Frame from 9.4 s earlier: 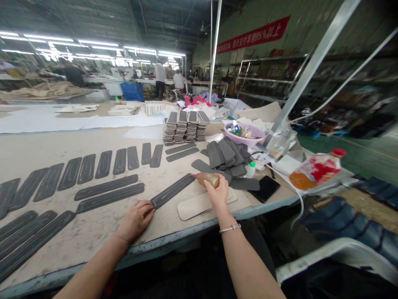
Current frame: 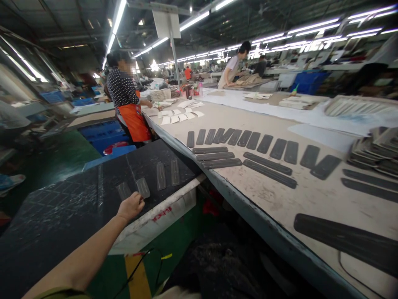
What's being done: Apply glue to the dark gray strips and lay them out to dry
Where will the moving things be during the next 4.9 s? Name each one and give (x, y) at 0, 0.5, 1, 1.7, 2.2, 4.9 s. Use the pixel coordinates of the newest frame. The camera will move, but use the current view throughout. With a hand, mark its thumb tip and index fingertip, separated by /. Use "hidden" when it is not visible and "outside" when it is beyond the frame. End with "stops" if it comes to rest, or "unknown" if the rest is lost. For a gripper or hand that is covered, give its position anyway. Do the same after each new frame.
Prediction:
dark gray strip: hidden hidden (334, 235) (231, 206) (196, 187) hidden
left hand: (143, 200)/(142, 200) (149, 202)/(147, 201) (173, 203)/(172, 205) (225, 218)/(225, 216) (193, 190)/(191, 190) unknown

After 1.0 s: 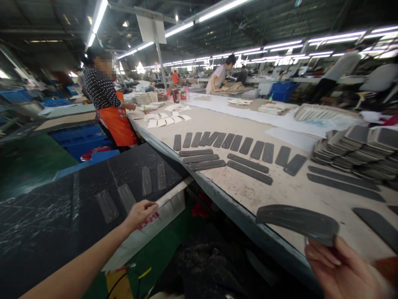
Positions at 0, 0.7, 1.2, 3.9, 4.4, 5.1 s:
dark gray strip: (298, 223) (214, 205) (181, 190) hidden hidden hidden
dark gray strip: (377, 227) (377, 227) (377, 227) (377, 227) (377, 227) (391, 231)
left hand: (158, 208)/(158, 210) (207, 217)/(208, 215) (178, 192)/(176, 193) unknown
right hand: (331, 239)/(337, 248) (223, 212)/(219, 211) (221, 220)/(219, 214) outside outside outside

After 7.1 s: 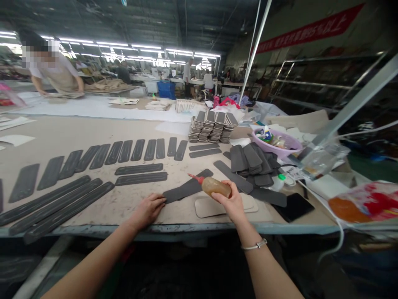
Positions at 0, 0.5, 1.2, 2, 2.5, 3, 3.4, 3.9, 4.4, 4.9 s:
amber glue bottle with red nozzle: (215, 187) (187, 199) (189, 196) (216, 180) (189, 196) (191, 201) (209, 187) (202, 189) (218, 180) (217, 179)
right hand: (214, 194)/(221, 184) (193, 205)/(189, 194) (195, 203)/(191, 191) (218, 186)/(220, 177) (191, 204)/(192, 191) (194, 207)/(195, 195) (212, 194)/(213, 184) (205, 195)/(207, 185) (220, 186)/(223, 178) (217, 185)/(223, 177)

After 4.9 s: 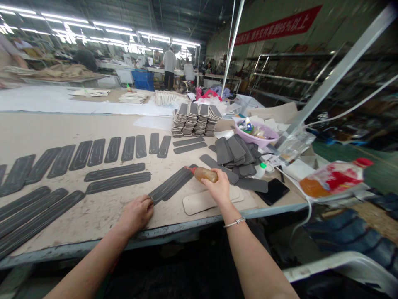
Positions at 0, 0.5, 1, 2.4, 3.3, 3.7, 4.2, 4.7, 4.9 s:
amber glue bottle with red nozzle: (205, 174) (207, 175) (202, 177) (208, 179) (191, 189) (186, 193) (209, 178) (210, 177) (194, 188)
dark gray strip: (168, 184) (170, 185) (161, 191) (90, 216) (86, 219) stops
left hand: (151, 206)/(153, 208) (153, 206)/(153, 207) (140, 213)/(143, 212) (37, 241)/(30, 239) (167, 204)/(168, 204) (166, 205)/(168, 203) stops
right hand: (205, 180)/(210, 172) (207, 180)/(211, 172) (203, 182)/(210, 173) (206, 184)/(213, 175) (194, 195)/(197, 184) (187, 199)/(191, 186) (210, 183)/(213, 174) (209, 183)/(215, 174) (196, 193)/(200, 183)

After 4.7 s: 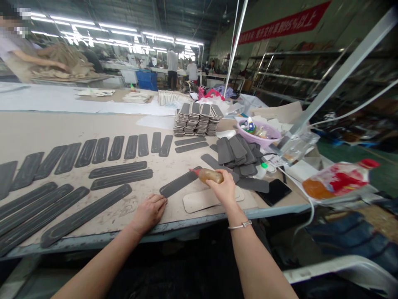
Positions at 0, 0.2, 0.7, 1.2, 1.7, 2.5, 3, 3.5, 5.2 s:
amber glue bottle with red nozzle: (210, 176) (194, 186) (188, 194) (209, 183) (201, 186) (215, 177) (225, 174) (221, 178) (227, 171)
dark gray strip: (180, 183) (182, 181) (182, 181) (182, 181) (182, 181) (181, 181) (183, 182) (183, 182) (166, 169)
left hand: (165, 205)/(168, 202) (165, 204)/(169, 202) (165, 204)/(168, 202) (166, 204)/(167, 202) (166, 204)/(167, 201) (165, 203)/(168, 201) (166, 202)/(167, 200) (165, 198)/(166, 201) (159, 187)/(158, 186)
right hand: (209, 181)/(215, 173) (195, 191)/(200, 181) (189, 199)/(192, 188) (210, 188)/(214, 180) (203, 190)/(207, 181) (216, 181)/(222, 174) (223, 178)/(231, 172) (221, 183)/(227, 175) (226, 176)/(234, 170)

